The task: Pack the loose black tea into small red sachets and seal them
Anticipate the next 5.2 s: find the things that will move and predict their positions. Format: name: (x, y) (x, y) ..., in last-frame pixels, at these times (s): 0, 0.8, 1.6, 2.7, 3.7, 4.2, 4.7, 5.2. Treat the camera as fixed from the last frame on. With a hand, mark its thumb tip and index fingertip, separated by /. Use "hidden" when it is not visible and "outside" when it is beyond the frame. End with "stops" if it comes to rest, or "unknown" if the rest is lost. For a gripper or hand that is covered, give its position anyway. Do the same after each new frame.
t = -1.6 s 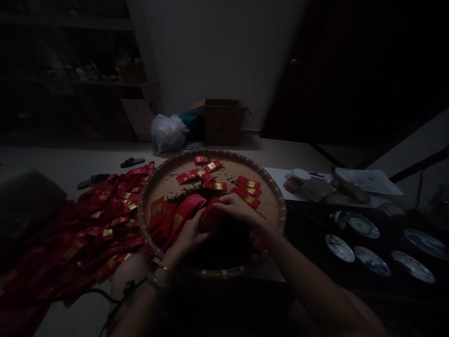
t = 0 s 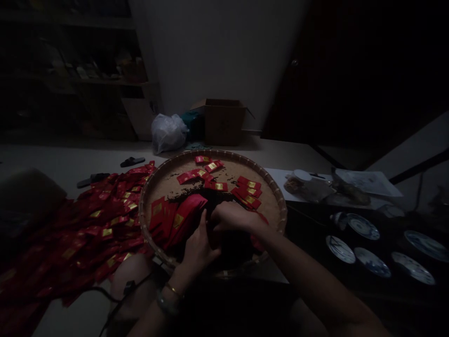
red tea sachet with gold label: (213, 234) (213, 238) (212, 242) (215, 230) (219, 238) (215, 239) (212, 236) (202, 225)
black handheld heat sealer: hidden (245, 210) (245, 210) (245, 210) (245, 210) (245, 210) (245, 210) (236, 206)
left hand: (217, 242)/(204, 209) (208, 239)/(214, 236) (205, 238)/(212, 228) (204, 221)/(207, 222) (209, 218)/(203, 204) (211, 218)/(208, 221) (208, 214)/(208, 218) (212, 221)/(209, 216)
right hand: (214, 229)/(212, 226) (216, 228)/(212, 219) (216, 239)/(211, 235) (211, 214)/(210, 211) (211, 218)/(208, 214) (208, 218)/(213, 220) (208, 215)/(210, 216) (222, 206)/(224, 199)

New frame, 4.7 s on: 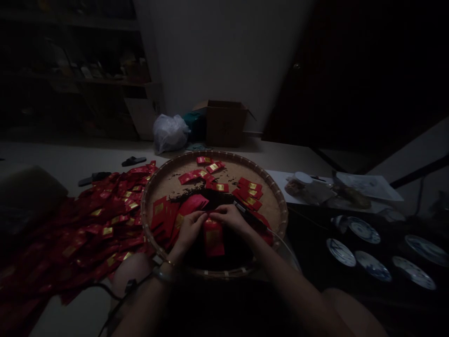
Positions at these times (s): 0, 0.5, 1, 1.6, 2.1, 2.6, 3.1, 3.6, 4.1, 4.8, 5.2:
red tea sachet with gold label: (214, 237) (204, 225) (205, 222) (206, 228) (207, 225) (206, 227) (206, 227) (205, 231) (206, 232) (206, 236) (216, 223)
black handheld heat sealer: (247, 213) (238, 207) (238, 207) (220, 211) (225, 203) (218, 211) (217, 211) (218, 212) (219, 214) (242, 230) (242, 230)
left hand: (210, 215)/(210, 218) (214, 222)/(211, 216) (216, 223)/(212, 217) (217, 229)/(215, 218) (217, 228)/(214, 219) (217, 227)/(213, 216) (217, 228)/(214, 216) (212, 215)/(210, 211) (215, 221)/(213, 215) (207, 212)/(208, 217) (190, 209)/(198, 208)
right hand: (210, 215)/(212, 217) (224, 207)/(225, 200) (233, 206)/(231, 202) (213, 216)/(209, 208) (218, 211)/(214, 201) (214, 218)/(209, 211) (215, 216)/(210, 210) (216, 217)/(211, 210) (217, 222)/(214, 209) (211, 216)/(211, 211) (217, 198)/(217, 201)

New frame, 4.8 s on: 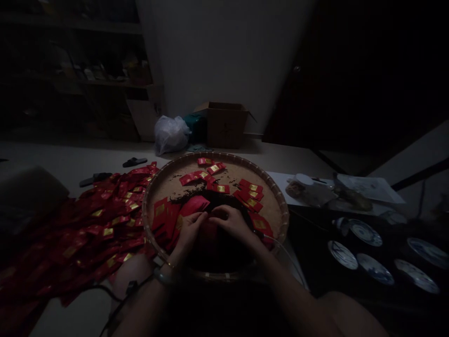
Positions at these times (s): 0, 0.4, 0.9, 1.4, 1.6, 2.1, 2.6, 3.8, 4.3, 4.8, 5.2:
red tea sachet with gold label: (208, 237) (218, 225) (206, 173) stops
red tea sachet with gold label: (180, 223) (183, 220) (185, 218) (187, 224) (189, 223) (209, 227) (204, 237) (210, 230) (214, 229) (213, 231) (203, 224)
left hand: (209, 214)/(210, 218) (192, 210)/(199, 209) (184, 225)/(185, 225) (182, 220)/(187, 216) (182, 219)/(186, 219) (197, 235)/(208, 236) (204, 223)/(203, 216) (206, 219)/(209, 222) (217, 233)/(216, 216) (209, 235)/(213, 220) (203, 226)/(197, 206)
right hand: (213, 217)/(213, 213) (219, 199)/(219, 202) (211, 213)/(208, 209) (196, 228)/(190, 223) (198, 218)/(195, 218) (213, 224)/(209, 213) (211, 224)/(207, 208) (209, 236)/(215, 241) (212, 222)/(207, 229) unknown

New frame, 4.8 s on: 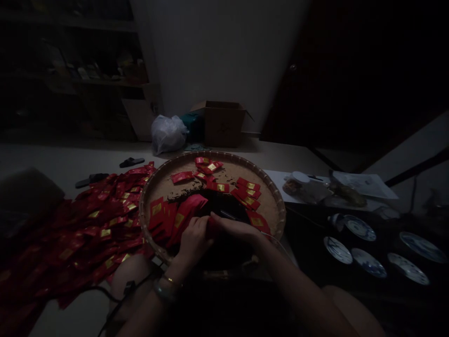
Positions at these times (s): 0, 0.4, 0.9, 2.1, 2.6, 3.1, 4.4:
red tea sachet with gold label: (210, 229) (200, 223) (198, 221) (206, 217) (205, 218) (207, 219) (209, 223)
left hand: (206, 233)/(210, 219) (200, 225)/(193, 205) (190, 220)/(198, 209) (203, 214)/(208, 212) (209, 217)/(212, 216) (206, 217)/(206, 218) (208, 218)/(211, 220)

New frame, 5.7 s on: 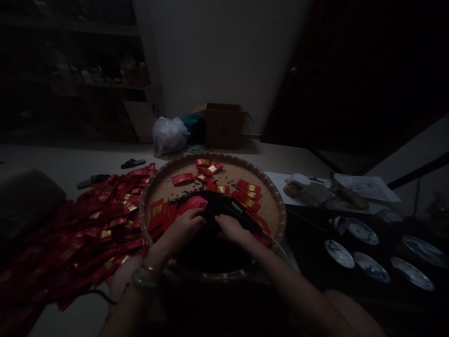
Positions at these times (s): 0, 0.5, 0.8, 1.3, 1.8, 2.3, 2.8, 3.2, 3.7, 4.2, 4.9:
red tea sachet with gold label: (203, 226) (205, 226) (207, 222) (203, 213) (207, 219) (203, 218) (203, 219) (206, 221) (209, 233) (210, 239) (211, 239)
left hand: (200, 223)/(206, 223) (205, 219)/(210, 210) (206, 217)/(211, 208) (208, 219)/(206, 204) (216, 233)/(215, 221) (214, 226)/(211, 213) (216, 227)/(211, 215) (216, 231)/(211, 213) (210, 231)/(212, 219) (208, 235)/(212, 228) (209, 234)/(208, 234)
right hand: (221, 234)/(214, 225) (226, 213)/(220, 207) (214, 211)/(206, 202) (214, 215)/(211, 214) (214, 221)/(206, 218) (219, 198)/(218, 195) (209, 223)/(205, 220) (215, 227)/(209, 223) (218, 230)/(213, 229) (217, 217)/(212, 209) (216, 238)/(213, 234)

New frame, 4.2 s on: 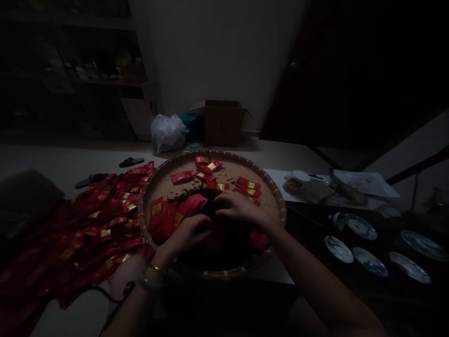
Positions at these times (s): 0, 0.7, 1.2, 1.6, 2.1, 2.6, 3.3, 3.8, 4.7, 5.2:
red tea sachet with gold label: (210, 237) (211, 237) (213, 237) (210, 229) (205, 228) (206, 225) (206, 221) (206, 224) stops
black handheld heat sealer: hidden (246, 214) (246, 214) (246, 214) (246, 214) (246, 214) (234, 206) (219, 211) stops
left hand: (209, 233)/(212, 226) (209, 232)/(208, 232) (208, 223)/(208, 225) (212, 215)/(212, 216) (215, 223)/(212, 217) (216, 227)/(215, 218) stops
right hand: (217, 215)/(212, 207) (217, 235)/(213, 232) (213, 222)/(211, 217) (211, 210)/(211, 212) (209, 211)/(209, 212) (205, 209)/(205, 210) (236, 213)/(235, 204) (217, 221)/(212, 206) (219, 219)/(214, 205) (217, 217)/(212, 206)

